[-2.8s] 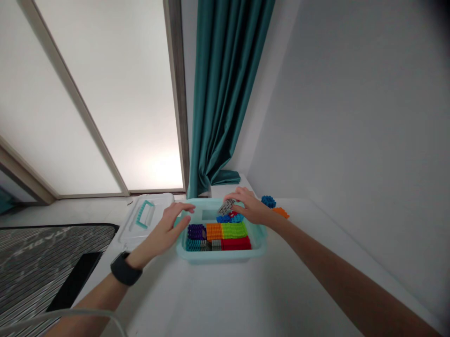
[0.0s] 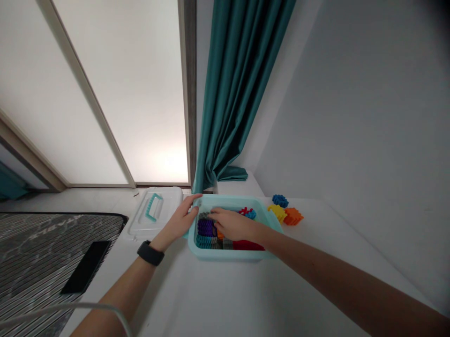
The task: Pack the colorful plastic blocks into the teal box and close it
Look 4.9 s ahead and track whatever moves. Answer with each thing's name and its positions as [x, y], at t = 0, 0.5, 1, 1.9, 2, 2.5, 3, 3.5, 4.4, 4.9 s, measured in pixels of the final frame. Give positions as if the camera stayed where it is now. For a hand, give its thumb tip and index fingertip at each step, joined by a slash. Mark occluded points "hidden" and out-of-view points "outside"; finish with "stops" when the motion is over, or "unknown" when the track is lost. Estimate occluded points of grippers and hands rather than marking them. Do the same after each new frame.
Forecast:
royal blue block stack: [234, 216] [234, 216] [231, 215] [221, 217] stops
small red block stack: [245, 211] hidden hidden [232, 214] stops
light blue block stack: [251, 214] hidden hidden hidden hidden hidden hidden [237, 218] stops
right hand: [214, 226]/[205, 223] [237, 211]/[232, 213] [238, 213]/[238, 217] [234, 210]/[229, 212] [234, 212]/[230, 215] [236, 217]/[228, 219] [236, 218]/[229, 220] [245, 219]/[234, 220] [244, 220]/[229, 218] [243, 218]/[233, 217]

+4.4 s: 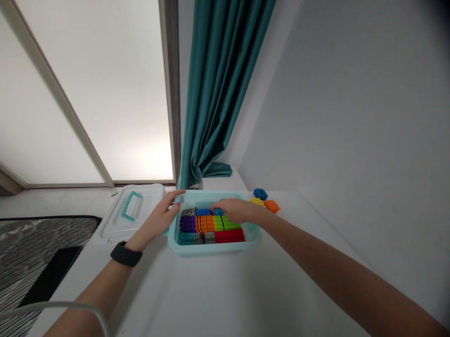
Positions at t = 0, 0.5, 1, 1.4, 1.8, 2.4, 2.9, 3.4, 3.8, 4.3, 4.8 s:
yellow block stack: [257, 202] [257, 202] [257, 202] [257, 202] [257, 202] [252, 208] [267, 193] [215, 207] [203, 210] [200, 211] [195, 203]
left hand: [180, 204]/[185, 193] [179, 204]/[185, 193] [179, 204]/[183, 193] [177, 204]/[179, 193] [180, 202]/[179, 193] [180, 201]/[178, 194] [178, 201]/[177, 191] [202, 219]/[212, 194] [197, 220]/[206, 198] [196, 221]/[201, 201] [196, 215]/[197, 194]
right hand: [227, 214]/[212, 213] [225, 212]/[216, 212] [254, 203]/[242, 193] [265, 200]/[243, 190] [264, 222]/[252, 195] [254, 217]/[242, 206] [263, 205]/[254, 188] [213, 225]/[196, 188] [199, 225]/[189, 181] [197, 218]/[191, 181] [203, 215]/[192, 194]

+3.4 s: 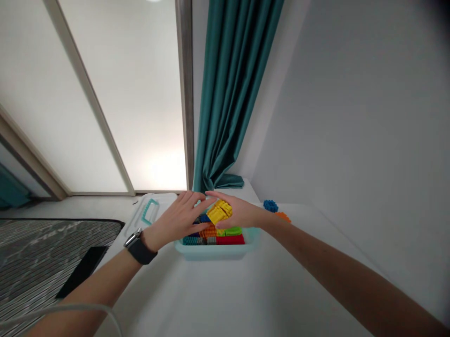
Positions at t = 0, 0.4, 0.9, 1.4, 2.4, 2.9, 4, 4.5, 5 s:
yellow block stack: [219, 213] [208, 215] [205, 215] [201, 208] [202, 206] [199, 213] [189, 231] [189, 231] [191, 228]
left hand: [208, 224]/[217, 201] [204, 225]/[212, 205] [203, 225]/[207, 207] [203, 220]/[204, 201] [194, 215]/[203, 200] [197, 228]/[198, 196] [186, 214]/[192, 205] stops
right hand: [217, 229]/[204, 195] [205, 228]/[198, 189] [203, 221]/[200, 189] [209, 220]/[200, 200] [203, 200]/[203, 197] [201, 210]/[197, 204] [190, 237]/[187, 232] [194, 243]/[184, 226] [196, 230]/[188, 211]

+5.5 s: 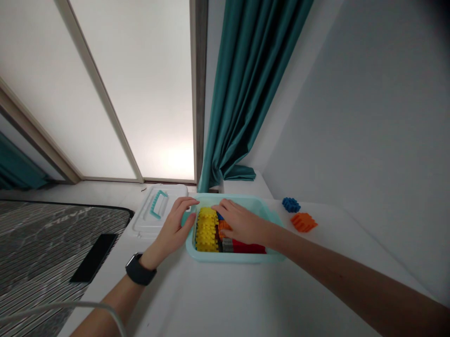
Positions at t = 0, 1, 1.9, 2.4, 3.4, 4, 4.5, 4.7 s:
left hand: [194, 214]/[200, 205] [190, 215]/[197, 210] [190, 216]/[198, 213] [190, 215]/[198, 213] [189, 215]/[198, 213] [189, 215]/[198, 214] [193, 215]/[200, 211] [208, 214]/[213, 212]
right hand: [221, 232]/[213, 215] [219, 226]/[218, 231] [218, 222]/[213, 213] [214, 225]/[209, 214] [210, 222]/[207, 212] [215, 220]/[208, 211] [217, 218]/[212, 213] [229, 223]/[223, 219]

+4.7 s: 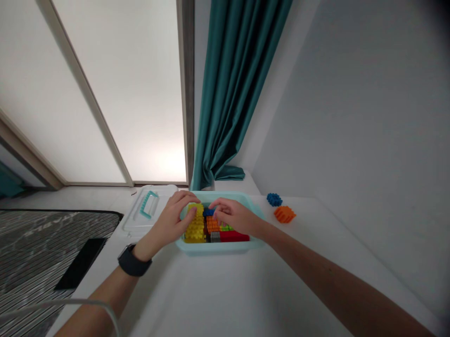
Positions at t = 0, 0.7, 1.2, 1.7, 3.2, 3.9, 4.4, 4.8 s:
orange block stack: [285, 214] [285, 214] [282, 213] [287, 222] [213, 210] [212, 215] [212, 220] [212, 222]
left hand: [195, 208]/[201, 206] [274, 237]/[279, 229] [275, 238]/[282, 230] [275, 239]/[282, 225] [177, 204]/[180, 193] [175, 216]/[179, 207] stops
right hand: [215, 216]/[210, 213] [299, 227]/[301, 216] [276, 219]/[286, 204] [281, 227]/[281, 212] [219, 216]/[211, 205] [219, 217]/[209, 207] [213, 237]/[206, 203] [215, 228]/[206, 209]

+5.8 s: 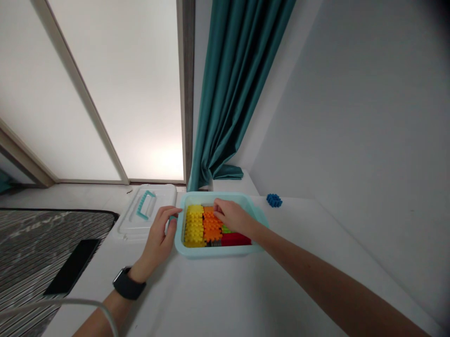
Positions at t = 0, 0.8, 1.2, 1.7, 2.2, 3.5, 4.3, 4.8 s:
dark teal-blue block stack: [274, 200] [274, 200] [274, 200] [274, 200] [274, 200] [271, 215] [228, 213] [238, 214]
left hand: [174, 220]/[182, 213] [174, 220]/[183, 215] [175, 220]/[183, 214] [192, 219]/[200, 212] [241, 208]/[244, 199] [243, 206]/[243, 194] [221, 217]/[222, 211] [198, 205]/[204, 200]
right hand: [216, 213]/[216, 215] [220, 214]/[216, 214] [223, 213]/[217, 215] [234, 231]/[225, 229] [278, 213]/[282, 200] [273, 224]/[273, 216] [236, 218]/[230, 211] [251, 221]/[239, 213]

